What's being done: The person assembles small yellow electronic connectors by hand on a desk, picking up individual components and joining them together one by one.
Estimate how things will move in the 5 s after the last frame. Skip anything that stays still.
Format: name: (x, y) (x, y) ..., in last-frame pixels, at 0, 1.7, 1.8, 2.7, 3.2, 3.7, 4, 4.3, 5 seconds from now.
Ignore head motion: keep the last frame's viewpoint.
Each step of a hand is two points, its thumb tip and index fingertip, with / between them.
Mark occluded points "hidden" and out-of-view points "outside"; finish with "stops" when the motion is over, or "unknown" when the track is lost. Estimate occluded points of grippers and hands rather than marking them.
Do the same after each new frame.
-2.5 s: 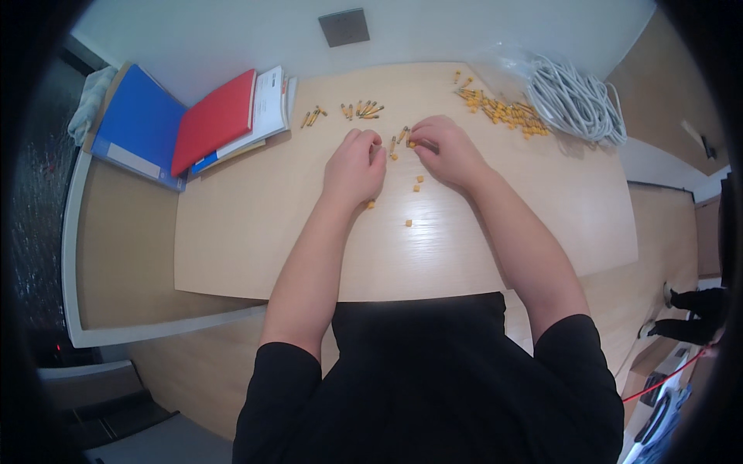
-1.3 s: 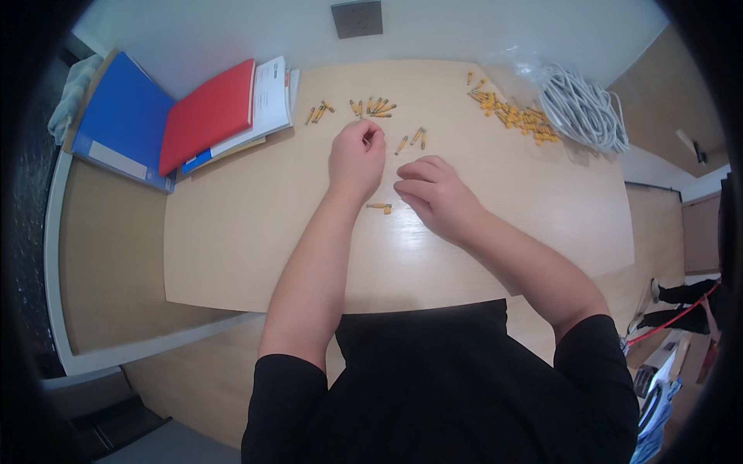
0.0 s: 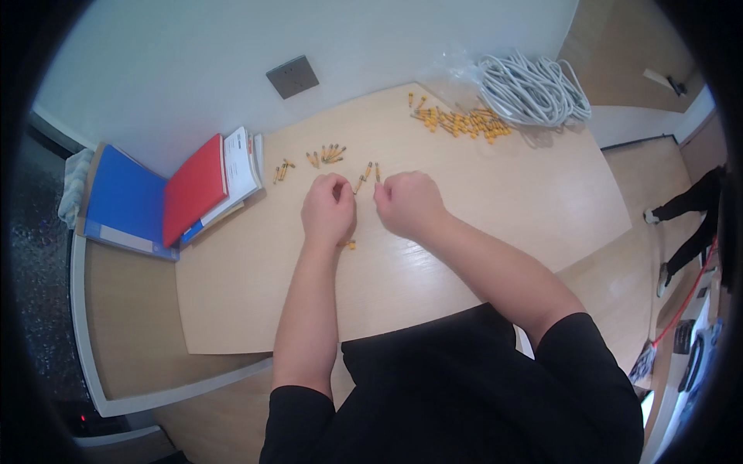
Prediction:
handful of small yellow caps: hidden (423, 196) (424, 195) (445, 170) (435, 175) (431, 178) (434, 176) (438, 186) (429, 185)
left hand: (346, 186)/(346, 188) (418, 203)/(413, 198) (418, 202)/(414, 197) (396, 328)/(401, 295) (496, 392)/(505, 374) (506, 410)/(493, 396) (506, 413)/(481, 399) (506, 419)/(479, 406) (490, 425)/(472, 408)
right hand: (378, 192)/(391, 202) (403, 191)/(391, 198) (403, 191)/(390, 197) (434, 153)/(427, 156) (423, 160)/(418, 162) (418, 163)/(414, 164) (419, 159)/(412, 164) (412, 167)/(407, 166) (409, 167)/(401, 172)

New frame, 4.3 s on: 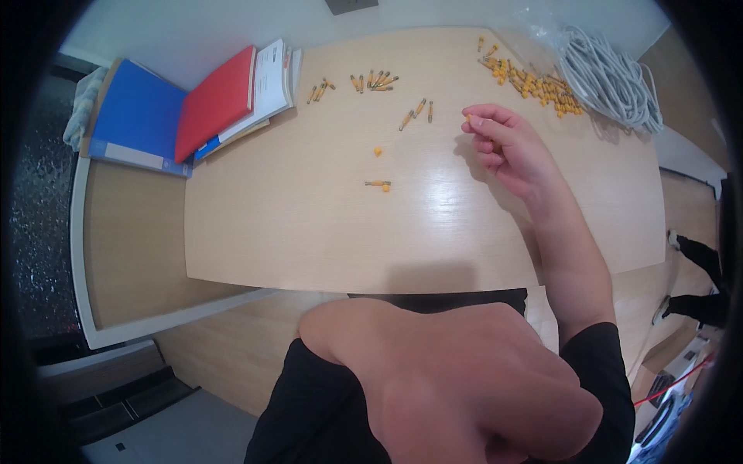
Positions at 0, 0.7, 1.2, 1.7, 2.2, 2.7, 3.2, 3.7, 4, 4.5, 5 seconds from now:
yellow connector pin with metal tips: (377, 182) (377, 182) (377, 182) (380, 184) (439, 132) (442, 145) (440, 145) (429, 152) (437, 150) (425, 143) (430, 140)
handful of small yellow caps: (497, 146) (488, 141) (486, 147) (483, 145) (480, 142) (477, 140) (475, 147) hidden hidden hidden hidden
left hand: (520, 456)/(499, 436) (502, 458)/(491, 437) (498, 385)/(502, 375) (372, 185)/(372, 177) (427, 136)/(426, 129) (430, 147)/(431, 146) (432, 146)/(433, 148) (433, 149)/(435, 151) (426, 144)/(432, 156) (416, 142)/(421, 151) (423, 143)/(424, 142)
right hand: (473, 117)/(467, 114) (470, 116)/(458, 119) (463, 123)/(454, 123) (466, 126)/(463, 122) (458, 132)/(454, 125) (455, 143)/(452, 135) (446, 150)/(444, 144) (444, 152)/(445, 156) (442, 149)/(442, 152) (441, 141)/(443, 147) (443, 136)/(442, 145)

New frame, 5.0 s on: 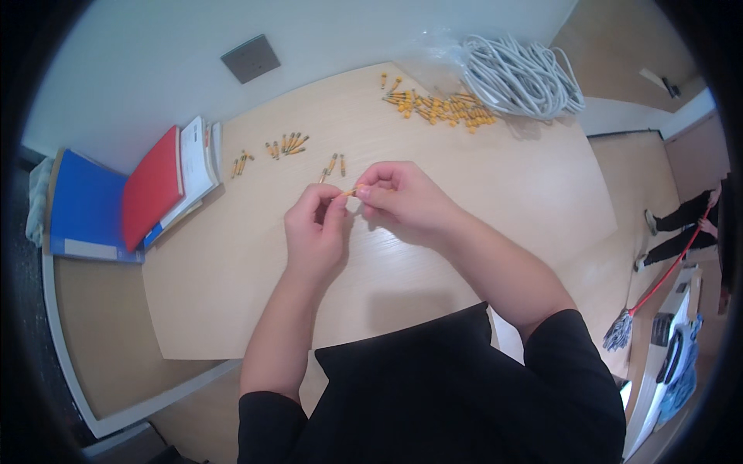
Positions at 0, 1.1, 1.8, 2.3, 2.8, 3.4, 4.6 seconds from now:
yellow connector pin with metal tips: (347, 194) (350, 193) (357, 196) (415, 134) hidden hidden hidden
yellow connector pin with metal tips: (323, 176) (323, 176) (323, 176) (323, 176) (323, 176) (320, 180) (350, 198)
handful of small yellow caps: hidden hidden (399, 185) (400, 189) (401, 192) (402, 174) (382, 190)
left hand: (341, 198)/(342, 197) (349, 197)/(348, 191) (352, 201)/(352, 200) (340, 197)/(333, 169) (343, 199)/(343, 187) (321, 186)/(313, 181) (342, 202)/(345, 202)
right hand: (356, 188)/(358, 197) (364, 188)/(365, 192) (370, 192)/(371, 194) (422, 144)/(428, 141) (384, 172)/(377, 174) (381, 155)/(383, 157) (359, 196)/(358, 195)

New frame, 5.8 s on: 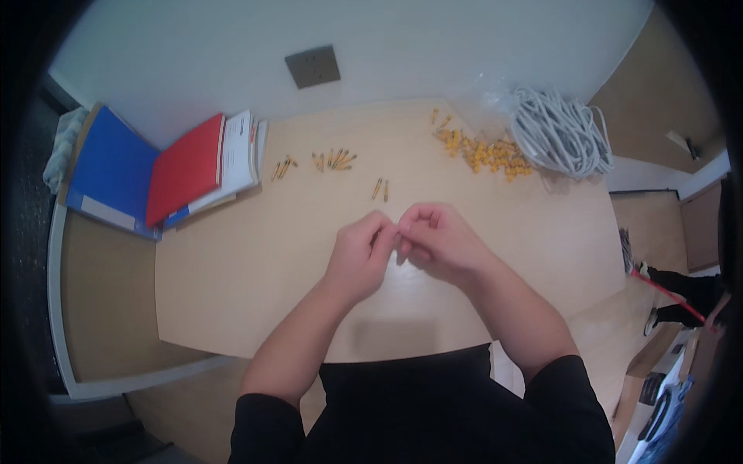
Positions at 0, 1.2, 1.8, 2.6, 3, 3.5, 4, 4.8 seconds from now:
yellow connector pin with metal tips: (397, 231) (396, 225) (498, 162) hidden hidden hidden hidden hidden
yellow connector pin with metal tips: (376, 189) (376, 189) (376, 189) (376, 189) (377, 187) (396, 213) (400, 217) (401, 224)
handful of small yellow caps: hidden (434, 223) (434, 216) (434, 207) (438, 210) (436, 208) (433, 206) hidden
left hand: (392, 230)/(389, 235) (389, 225)/(386, 226) (376, 220)/(376, 213) (374, 192)/(367, 187) (365, 194)/(363, 192) (382, 220)/(382, 217) (387, 223)/(388, 222) (394, 226)/(391, 229)
right hand: (402, 224)/(401, 232) (406, 224)/(407, 229) (500, 161)/(507, 164) (431, 191)/(420, 190) (434, 190)/(419, 187) (419, 203)/(407, 202) (414, 214)/(409, 209) (409, 216)/(410, 216)

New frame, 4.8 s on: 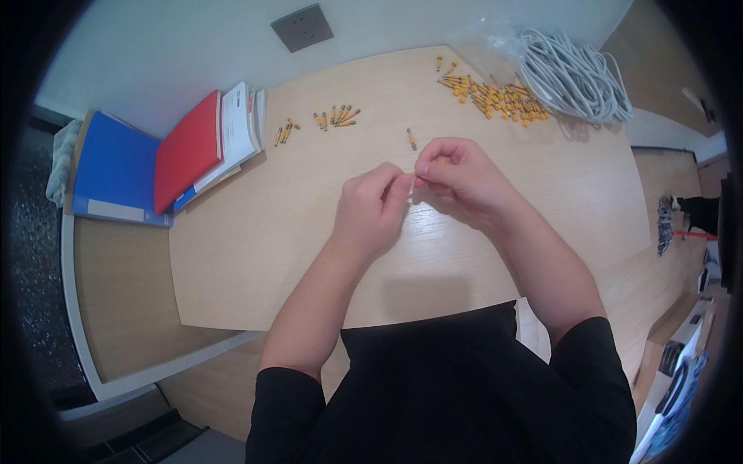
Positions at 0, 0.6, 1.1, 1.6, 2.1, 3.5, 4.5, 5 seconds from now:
yellow connector pin with metal tips: (411, 175) (405, 169) (405, 170) (404, 172) (406, 171) (462, 112) hidden hidden
yellow connector pin with metal tips: (411, 139) (411, 139) (411, 139) (411, 139) (411, 139) (411, 139) (414, 161) (393, 153)
handful of small yellow caps: hidden hidden (442, 163) (441, 163) (441, 166) hidden (458, 154) (447, 160)
left hand: (405, 179)/(402, 182) (402, 176)/(405, 170) (398, 173)/(399, 174) (403, 175)/(403, 181) (402, 177)/(403, 177) (398, 173)/(401, 153) (402, 171)/(404, 170) (384, 164)/(396, 148)
right hand: (420, 167)/(421, 167) (420, 163)/(416, 161) (417, 170)/(411, 164) (416, 167)/(410, 166) (413, 171)/(409, 170) (469, 114)/(466, 126) (446, 135)/(435, 138) (444, 137)/(427, 143)

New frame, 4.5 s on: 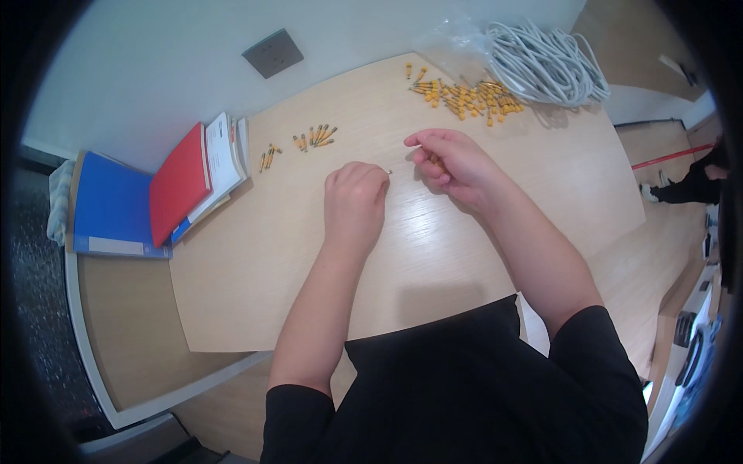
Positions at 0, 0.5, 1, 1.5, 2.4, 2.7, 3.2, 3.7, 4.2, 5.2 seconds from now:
yellow connector pin with metal tips: (387, 173) (367, 166) (395, 190) (408, 208) (390, 179) (389, 186) (388, 185) (385, 187) (385, 186) (412, 140)
handful of small yellow caps: (435, 159) (426, 166) hidden hidden (426, 171) hidden hidden hidden hidden hidden
left hand: (383, 183)/(384, 181) (364, 178)/(373, 161) (369, 175)/(368, 171) (398, 204)/(401, 195) (382, 186)/(384, 182) (387, 186)/(388, 183) (385, 186)/(388, 185) (386, 188)/(388, 188) (384, 187)/(384, 185) (361, 180)/(364, 177)
right hand: (421, 141)/(412, 145) (420, 144)/(404, 152) (404, 167)/(403, 171) (414, 149)/(417, 148) (395, 175)/(396, 181) (392, 173)/(401, 190) (396, 173)/(402, 184) (394, 177)/(400, 188) (393, 178)/(395, 186) (428, 139)/(427, 150)

